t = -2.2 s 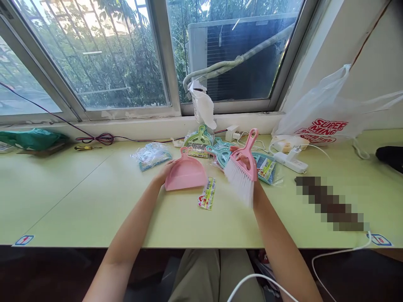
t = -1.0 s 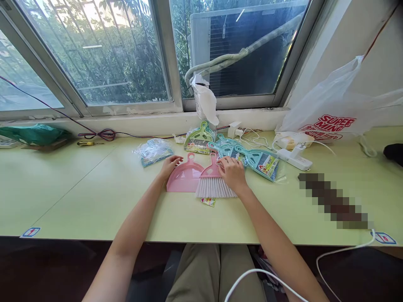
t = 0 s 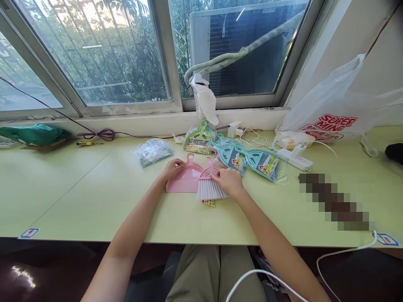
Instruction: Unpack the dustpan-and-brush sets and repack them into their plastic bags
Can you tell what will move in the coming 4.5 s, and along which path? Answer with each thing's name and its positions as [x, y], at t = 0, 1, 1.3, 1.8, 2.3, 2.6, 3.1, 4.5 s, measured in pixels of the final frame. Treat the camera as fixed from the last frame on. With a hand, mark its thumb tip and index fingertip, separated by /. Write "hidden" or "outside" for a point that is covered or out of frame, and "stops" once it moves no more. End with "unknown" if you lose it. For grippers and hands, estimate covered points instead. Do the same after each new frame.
pink dustpan: [185, 178] [203, 180] [209, 183] [209, 184] [209, 185] [209, 185] [203, 163] [195, 157]
pink brush with white bristles: [211, 180] [209, 178] [210, 180] [209, 182] [210, 181] [210, 181] [202, 162] [195, 156]
colorful paper label: [209, 201] [209, 201] [209, 201] [209, 201] [209, 201] [209, 201] [209, 201] [206, 190]
left hand: [188, 165]/[187, 166] [208, 168]/[210, 162] [207, 168]/[210, 164] [208, 168]/[209, 167] [208, 168]/[209, 166] [208, 168]/[209, 165] [194, 163]/[198, 158] [190, 159]/[188, 153]
right hand: [211, 174]/[218, 176] [214, 166]/[215, 169] [213, 163]/[214, 160] [210, 167]/[211, 165] [210, 167]/[211, 165] [210, 167]/[211, 165] [218, 161]/[212, 166] [217, 182]/[217, 176]

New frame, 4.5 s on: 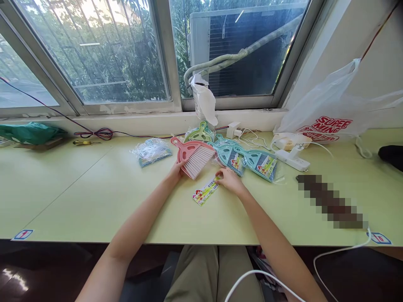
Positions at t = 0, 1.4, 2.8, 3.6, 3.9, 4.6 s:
pink dustpan: [194, 157] [203, 160] [199, 155] [207, 157] [207, 159] [212, 157]
pink brush with white bristles: [194, 156] [202, 158] [199, 154] [206, 155] [206, 158] [211, 154]
colorful paper label: [207, 190] [209, 172] [208, 163] [214, 162] [215, 165] [219, 160]
clear plastic bag: [150, 148] [150, 148] [150, 148] [150, 148] [150, 148] [184, 144]
left hand: [189, 159]/[188, 154] [199, 170]/[199, 157] [197, 166]/[195, 151] [178, 156]/[180, 154] [154, 158]/[153, 153] [184, 161]/[191, 158]
right hand: [216, 182]/[216, 177] [219, 161]/[220, 162] unknown

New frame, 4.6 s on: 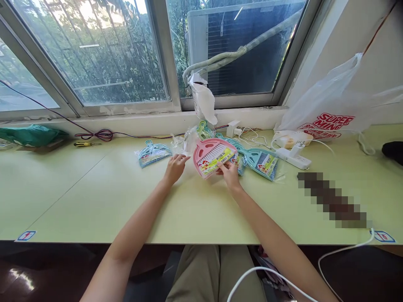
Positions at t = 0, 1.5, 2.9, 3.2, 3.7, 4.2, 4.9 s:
pink dustpan: [212, 156] [211, 160] [210, 160] [201, 164] [212, 150] [209, 152] [214, 148]
pink brush with white bristles: [211, 154] [209, 158] [209, 159] [199, 162] [211, 147] [207, 150] [212, 145]
colorful paper label: [217, 160] [216, 164] [217, 163] [210, 168] [220, 156] [218, 159] [222, 158]
clear plastic bag: [183, 144] [178, 155] [181, 149] [182, 142] [173, 128] [177, 123] [184, 127]
left hand: [184, 161]/[191, 157] [188, 167]/[188, 164] [177, 156]/[182, 153] [180, 156]/[185, 155] [177, 152]/[179, 149] [175, 154]/[175, 145] [187, 160]/[178, 148]
right hand: [217, 161]/[217, 162] [217, 163]/[217, 164] [216, 164]/[217, 164] [210, 167]/[210, 167] [220, 158]/[219, 159] [218, 159]/[218, 160] [222, 157]/[221, 158]

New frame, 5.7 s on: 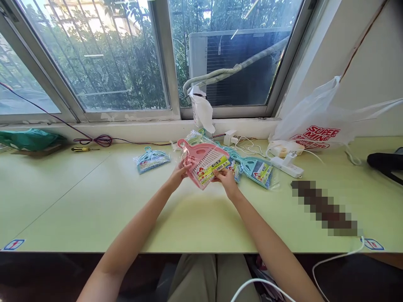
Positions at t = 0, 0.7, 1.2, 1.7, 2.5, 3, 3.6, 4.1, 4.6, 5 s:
pink dustpan: [205, 163] [207, 161] [211, 159] [212, 160] [218, 163] [217, 166] [211, 164] [211, 166] [215, 164] [211, 167]
pink brush with white bristles: [204, 160] [206, 158] [210, 157] [210, 158] [217, 160] [216, 163] [210, 161] [210, 164] [214, 161] [210, 164]
colorful paper label: [213, 169] [213, 168] [216, 167] [217, 169] [221, 170] [219, 171] [215, 168] [216, 171] [217, 170] [215, 173]
clear plastic bag: [192, 147] [196, 142] [199, 143] [200, 147] [203, 151] [204, 149] [202, 150] [202, 157] [209, 158] [208, 163]
left hand: [192, 164]/[192, 154] [191, 164]/[195, 158] [200, 171]/[202, 168] [205, 176]/[203, 169] [204, 174]/[207, 167] [206, 176]/[204, 168] [204, 174]/[197, 160] [206, 180]/[205, 167] [206, 178]/[214, 173] [207, 176]/[208, 171]
right hand: [212, 170]/[212, 170] [213, 168]/[214, 168] [215, 167]/[217, 167] [217, 167]/[223, 160] [223, 166]/[233, 160] [231, 165]/[237, 164] [225, 163]/[226, 160] [225, 164]/[225, 162] [228, 164]/[230, 161] [223, 166]/[225, 164]

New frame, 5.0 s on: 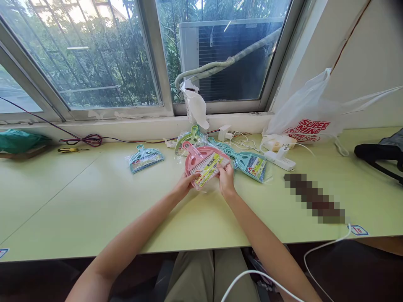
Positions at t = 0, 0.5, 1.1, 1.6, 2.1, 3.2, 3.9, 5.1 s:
pink dustpan: [205, 164] [207, 163] [205, 161] [206, 160] [206, 161] [195, 161] [199, 164] [203, 164]
pink brush with white bristles: [204, 161] [206, 160] [204, 158] [205, 158] [205, 158] [195, 159] [198, 161] [202, 162]
colorful paper label: [209, 169] [209, 170] [209, 167] [210, 165] [210, 166] [198, 163] [202, 167] [205, 171]
left hand: [201, 174]/[202, 168] [200, 170]/[200, 165] [199, 171]/[197, 165] [203, 174]/[203, 169] [202, 174]/[202, 169] [183, 170]/[184, 170] [190, 177]/[188, 176] [196, 184]/[199, 175]
right hand: [217, 163]/[219, 160] [220, 163]/[222, 160] [217, 164]/[220, 158] [215, 165]/[220, 158] [214, 166]/[219, 158] [213, 164]/[212, 165] [216, 163]/[216, 166] [219, 161]/[225, 154]

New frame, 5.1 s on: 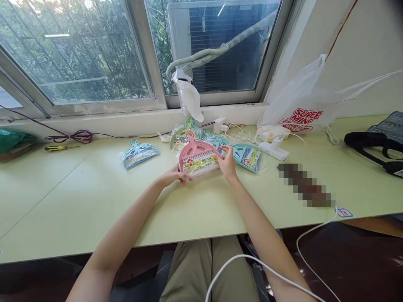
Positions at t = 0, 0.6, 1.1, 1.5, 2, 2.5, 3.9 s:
left hand: [191, 178]/[194, 169] [183, 162]/[195, 166] [188, 162]/[186, 152] [184, 159]/[180, 152] [189, 161]/[183, 153] [192, 163]/[180, 155] [183, 160]/[181, 153]
right hand: [214, 154]/[220, 146] [215, 153]/[213, 150] [215, 153]/[213, 150] [208, 154]/[209, 150] [204, 159]/[212, 150] [203, 161]/[211, 150] [208, 159]/[208, 151]

